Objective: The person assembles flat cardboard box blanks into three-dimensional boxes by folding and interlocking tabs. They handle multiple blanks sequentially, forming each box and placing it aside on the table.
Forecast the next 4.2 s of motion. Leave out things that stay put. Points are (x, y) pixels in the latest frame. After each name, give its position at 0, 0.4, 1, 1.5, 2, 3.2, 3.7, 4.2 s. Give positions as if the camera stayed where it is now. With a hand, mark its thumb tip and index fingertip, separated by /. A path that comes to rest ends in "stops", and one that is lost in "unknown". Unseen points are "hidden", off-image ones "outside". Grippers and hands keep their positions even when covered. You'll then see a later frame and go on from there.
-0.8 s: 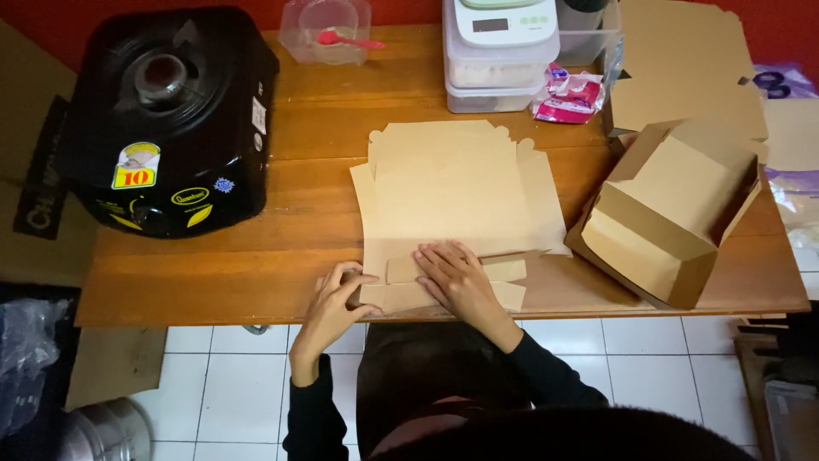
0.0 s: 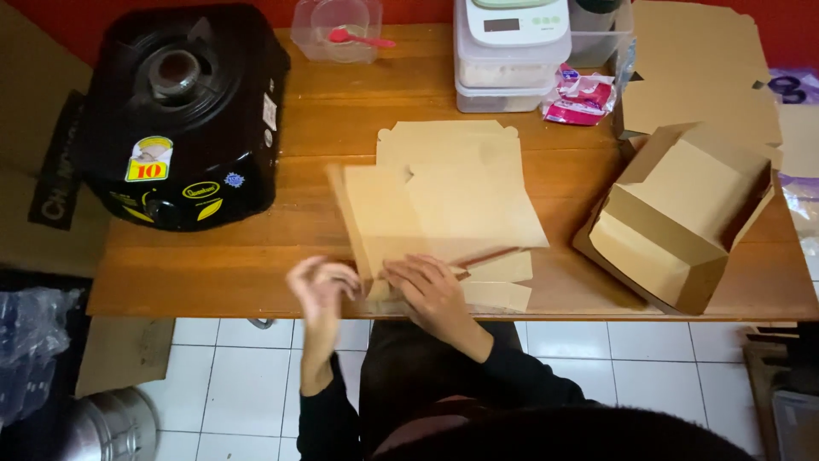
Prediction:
brown cardboard box blank: (422, 227) (385, 238) (404, 226) (403, 225) (408, 223) (447, 223) (455, 203) (449, 198)
left hand: (321, 288)/(318, 258) (328, 284)/(286, 277) (458, 284)/(466, 271) (463, 259)/(464, 227) (426, 265)/(430, 221) (439, 300)/(429, 273) (409, 271)/(416, 266) (400, 234)/(385, 214)
right hand: (389, 291)/(386, 279) (463, 279)/(462, 245) (498, 267)/(496, 262) (483, 258)/(496, 241) (453, 259)/(447, 236) (470, 255)/(472, 254) (433, 283)/(439, 261) (426, 241)/(430, 237)

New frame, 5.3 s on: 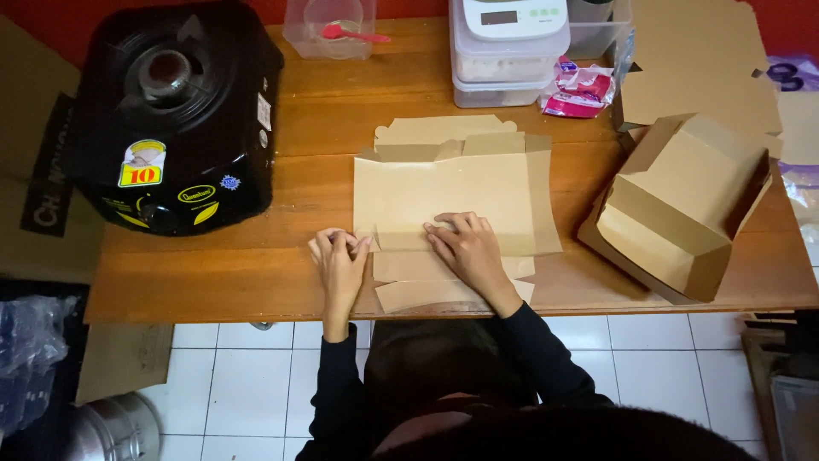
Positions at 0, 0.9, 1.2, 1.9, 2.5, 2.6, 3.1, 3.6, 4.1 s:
brown cardboard box blank: (452, 199) (408, 174) (403, 173) (385, 175) (296, 179) (303, 209) (390, 175) stops
left hand: (370, 242)/(353, 248) (409, 254)/(405, 260) (417, 274)/(418, 271) (414, 225)/(405, 217) (395, 243)/(391, 222) (406, 243)/(397, 265) (433, 246)/(427, 227) (428, 241)/(416, 216) (421, 242)/(407, 217)
right hand: (432, 238)/(428, 232) (424, 260)/(434, 257) (440, 244)/(463, 208) (412, 238)/(431, 209) (429, 273)/(427, 255) (434, 274)/(435, 258) (451, 244)/(464, 256) (446, 241)/(456, 254) (444, 240)/(453, 252)

